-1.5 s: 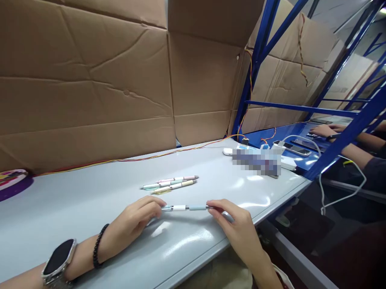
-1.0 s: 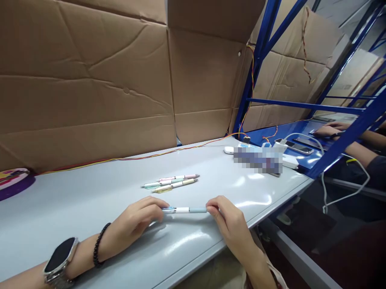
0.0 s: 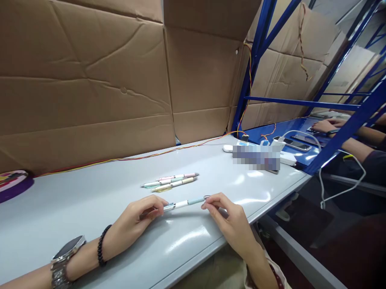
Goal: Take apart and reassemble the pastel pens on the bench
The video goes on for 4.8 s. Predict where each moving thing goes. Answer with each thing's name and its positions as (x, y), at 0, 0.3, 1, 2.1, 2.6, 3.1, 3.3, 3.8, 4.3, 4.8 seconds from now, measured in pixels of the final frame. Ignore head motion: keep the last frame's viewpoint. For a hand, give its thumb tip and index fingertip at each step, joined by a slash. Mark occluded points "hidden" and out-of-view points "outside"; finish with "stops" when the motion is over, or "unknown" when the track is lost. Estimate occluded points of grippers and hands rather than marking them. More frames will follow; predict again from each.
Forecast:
pastel blue pen: (184, 203) (184, 207) (183, 203) (181, 241) (168, 250) (182, 234) (200, 207) (180, 187) (183, 188) (188, 207)
silver pen tip cone: (206, 197) (208, 204) (206, 199) (215, 218) (195, 218) (214, 218) (230, 198) hidden hidden hidden
left hand: (158, 208)/(159, 218) (157, 210)/(159, 220) (157, 209)/(158, 219) (158, 263)/(176, 250) unknown
right hand: (210, 205)/(206, 206) (211, 205)/(205, 201) (209, 206)/(204, 195) (201, 233)/(187, 232) (180, 236)/(178, 238) (194, 226)/(195, 223) (210, 203)/(212, 202) (189, 188)/(186, 170) (199, 176)/(193, 169) (206, 197)/(210, 214)

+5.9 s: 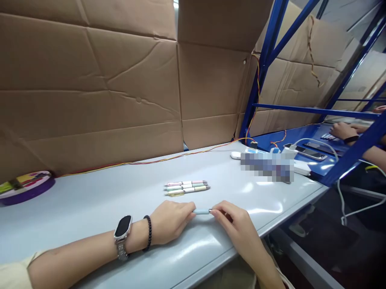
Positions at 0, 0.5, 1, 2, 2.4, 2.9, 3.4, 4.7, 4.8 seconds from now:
pastel blue pen: (197, 212) (196, 211) (199, 211) (199, 216) (201, 211) (197, 208) (194, 206) (182, 206) (182, 206)
pastel yellow pen: (188, 190) (188, 190) (188, 190) (188, 190) (188, 190) (188, 190) (188, 190) (199, 221) (198, 221)
silver pen tip cone: (210, 211) (214, 211) (214, 211) (213, 212) (224, 189) stops
silver pen tip cone: (208, 188) (208, 188) (208, 188) (208, 188) (208, 188) (208, 188) hidden (212, 220) (212, 222)
left hand: (193, 214)/(188, 220) (194, 213)/(188, 220) (192, 214)/(201, 209) (190, 216)/(207, 212) (192, 212)/(208, 209) (191, 211)/(204, 206) (190, 206)/(198, 205) (192, 220)/(191, 228) (190, 219)/(190, 226)
right hand: (213, 209)/(212, 220) (215, 209)/(210, 210) (212, 211)/(212, 216) (217, 207)/(214, 212) (227, 187)/(223, 190) (214, 205)/(209, 209) (211, 190)/(207, 191) (207, 223)/(212, 230) (205, 225)/(211, 229)

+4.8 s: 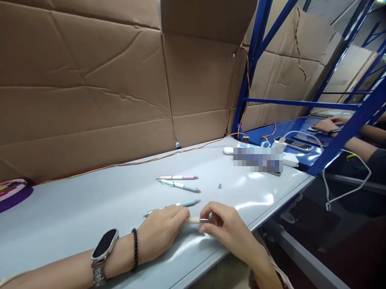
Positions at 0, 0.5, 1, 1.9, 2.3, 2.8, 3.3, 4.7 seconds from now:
pastel yellow pen: (191, 220) (192, 218) (190, 218) (191, 217) (190, 212) (174, 210) (152, 213) (152, 213)
pastel green pen: (180, 185) (180, 185) (180, 185) (180, 185) (180, 185) (178, 187) (214, 191) (195, 221)
silver pen tip cone: (204, 221) (203, 217) (202, 215) (230, 186) (226, 186) stops
silver pen tip cone: (198, 191) (198, 191) (198, 191) (198, 191) (198, 191) (217, 190) (242, 188) hidden
left hand: (183, 219)/(183, 226) (183, 218)/(183, 226) (187, 213)/(181, 228) (183, 220)/(199, 215) (186, 213)/(191, 211) (189, 228)/(193, 229) (187, 222)/(202, 221) (191, 223)/(194, 222)
right hand: (198, 223)/(204, 227) (205, 219)/(201, 217) (206, 215)/(201, 216) (230, 187)/(227, 188) (230, 188)/(223, 185) (201, 190)/(198, 196) (247, 184)/(253, 203) (201, 214)/(208, 235)

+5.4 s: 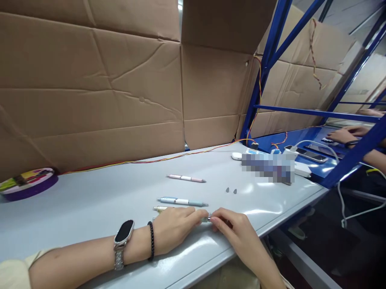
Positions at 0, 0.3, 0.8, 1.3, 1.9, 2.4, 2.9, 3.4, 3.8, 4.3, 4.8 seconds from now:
pastel green pen: (202, 218) (202, 219) (201, 218) (200, 213) (193, 200) (180, 204) stops
pastel pink pen: (186, 178) (186, 178) (186, 178) (186, 178) (187, 177) (202, 225) (199, 224) (199, 220) (198, 218) (187, 212) (193, 209)
silver pen tip cone: (209, 218) (211, 218) (218, 213) (227, 201) stops
silver pen tip cone: (204, 181) (204, 181) (204, 181) (204, 181) hidden hidden hidden hidden (215, 216) (240, 195) (236, 194)
left hand: (195, 222)/(205, 219) (195, 221)/(204, 218) (188, 218)/(209, 217) (193, 214)/(205, 212) (187, 200)/(186, 201) (202, 228)/(195, 228) (197, 225)/(194, 228) (201, 223)/(193, 223) (187, 218)/(207, 216) (193, 213)/(204, 215) (196, 210)/(192, 210)
right hand: (213, 216)/(212, 230) (214, 221)/(215, 228) (222, 211)/(218, 212) (231, 203)/(222, 200) (201, 170)/(203, 177) (216, 220)/(221, 241) (209, 215)/(214, 233) (208, 214)/(213, 230) (212, 218)/(209, 220) (246, 197)/(236, 196) (248, 197)/(232, 189)

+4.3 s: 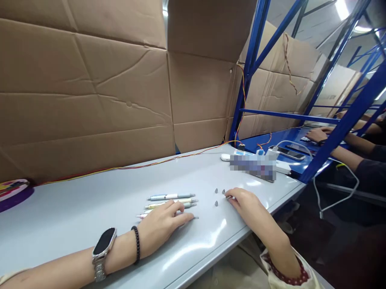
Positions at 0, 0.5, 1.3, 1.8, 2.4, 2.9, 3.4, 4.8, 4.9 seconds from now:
pastel pink pen: (176, 216) (183, 213) (179, 211) (184, 212) (186, 216) (186, 217) (187, 218) (189, 225) (188, 226)
silver pen tip cone: (216, 203) (216, 203) (215, 210) (202, 213) (197, 216) (197, 217) (198, 219) (214, 212) (212, 214)
left hand: (182, 217)/(193, 218) (185, 213)/(182, 214) (182, 211)/(183, 211) (183, 212)/(185, 214) (184, 217)/(185, 219) (184, 218)/(186, 220) (185, 219)/(187, 221) (181, 269)/(191, 245) (177, 268)/(179, 249)
right hand: (233, 197)/(224, 197) (235, 197)/(221, 190) (214, 210)/(212, 209) (205, 215)/(199, 213) (200, 219)/(195, 216) (196, 221)/(193, 211) (197, 221)/(194, 219) (218, 207)/(214, 223) (214, 208)/(212, 226)

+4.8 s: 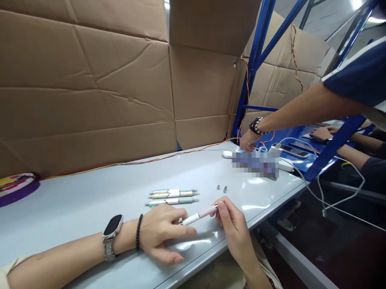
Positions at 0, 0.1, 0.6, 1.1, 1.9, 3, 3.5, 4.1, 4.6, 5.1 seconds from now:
pastel green pen: (172, 201) (172, 201) (172, 201) (172, 201) (172, 201) (181, 196) (179, 200) (178, 201) (178, 200) (182, 201)
pastel pink pen: (191, 219) (190, 220) (189, 220) (186, 185) (178, 185) stops
silver pen tip cone: (217, 207) (215, 209) (208, 187) (204, 172) (195, 182) stops
silver pen tip cone: (225, 190) (225, 190) (225, 190) (225, 190) (225, 191) (220, 192) (221, 194) (221, 194) (209, 197) (199, 201)
left hand: (183, 262)/(193, 239) (179, 260)/(181, 242) (179, 260)/(177, 243) (178, 198)/(185, 198) (177, 200)/(180, 196) (178, 199)/(173, 202) (181, 203)/(174, 205) (180, 204)/(172, 206) (179, 204)/(172, 206) (180, 207)/(173, 210)
right hand: (220, 202)/(216, 218) (216, 203)/(214, 221) (214, 205)/(213, 220) (232, 198)/(229, 192) (228, 194)/(223, 192) (222, 193)/(219, 194) unknown

